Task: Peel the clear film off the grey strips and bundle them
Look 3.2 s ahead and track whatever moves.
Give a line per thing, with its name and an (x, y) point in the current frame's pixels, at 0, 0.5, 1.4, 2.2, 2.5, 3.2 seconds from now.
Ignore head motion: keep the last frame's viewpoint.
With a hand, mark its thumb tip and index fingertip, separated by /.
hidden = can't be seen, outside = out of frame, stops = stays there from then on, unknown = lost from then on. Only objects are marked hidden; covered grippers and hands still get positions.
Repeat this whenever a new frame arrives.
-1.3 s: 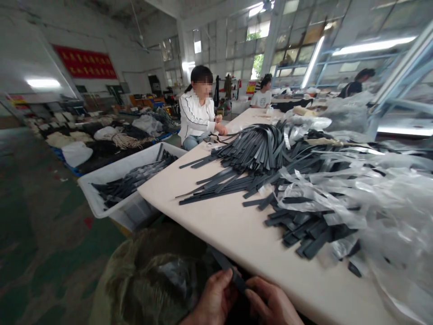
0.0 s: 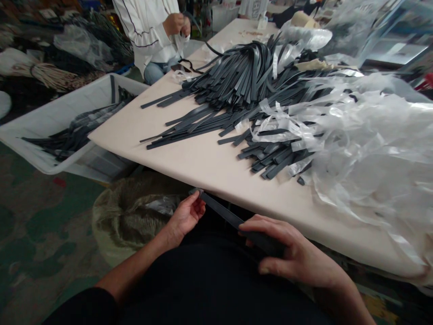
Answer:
grey strip in clear film: (229, 216) (214, 214) (184, 219) (204, 213) (228, 216) (254, 211)
left hand: (196, 194)/(199, 194) (197, 199)/(200, 198) (149, 194)/(151, 187) (204, 197)/(211, 200) (222, 213)/(225, 220) (255, 208)/(253, 216)
right hand: (254, 264)/(240, 230) (223, 218)/(211, 218) (209, 227)/(205, 233) (250, 175)/(230, 177) (285, 165)/(268, 165) (295, 194)/(270, 191)

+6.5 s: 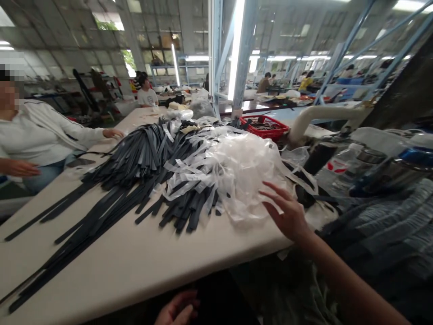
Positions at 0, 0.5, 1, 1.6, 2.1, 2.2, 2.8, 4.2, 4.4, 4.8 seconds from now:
clear film sleeve: hidden (194, 175) (154, 199) (118, 247) (102, 262) (98, 255) (106, 262) (135, 300) (123, 296) (106, 307)
right hand: (265, 201)/(258, 193) (191, 171)/(196, 164) (159, 197)/(150, 195) (130, 230)/(121, 242) (124, 233)/(114, 236) (120, 238)/(103, 229) (117, 264)/(107, 282) (172, 181)/(173, 177) (184, 176)/(180, 175) (158, 179)/(160, 180)

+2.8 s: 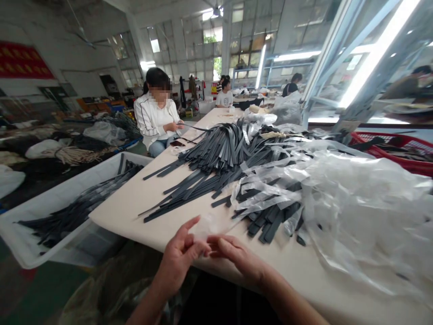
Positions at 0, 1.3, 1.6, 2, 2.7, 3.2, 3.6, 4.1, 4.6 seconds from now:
clear film sleeve: (206, 228) (208, 269) (196, 257) (185, 257) (166, 258) (177, 259) (166, 255) (166, 257) (150, 256)
grey strip: hidden hidden hidden hidden hidden (269, 226) (238, 240) (229, 242) (191, 247)
right hand: (218, 236)/(203, 243) (259, 184)/(262, 181) (268, 183)/(266, 181) (247, 178)/(247, 179) (265, 238)/(257, 234) (267, 233)/(264, 233) (202, 251)/(201, 254) (185, 256)/(175, 244) (202, 246)/(194, 237)

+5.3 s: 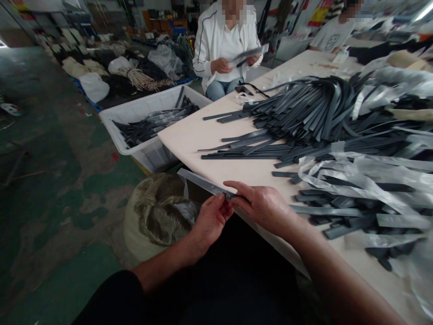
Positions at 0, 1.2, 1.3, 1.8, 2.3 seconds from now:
clear film sleeve: (203, 183) (258, 239) (264, 245) (247, 226) (249, 231)
grey strip: (227, 194) (293, 283) (282, 270) outside (296, 300)
left hand: (221, 192)/(221, 194) (267, 250)/(262, 250) (272, 257)/(268, 255) (244, 224)/(245, 227) (244, 229)/(248, 234)
right hand: (239, 198)/(228, 183) (316, 312)/(296, 293) (292, 287)/(275, 267) unknown

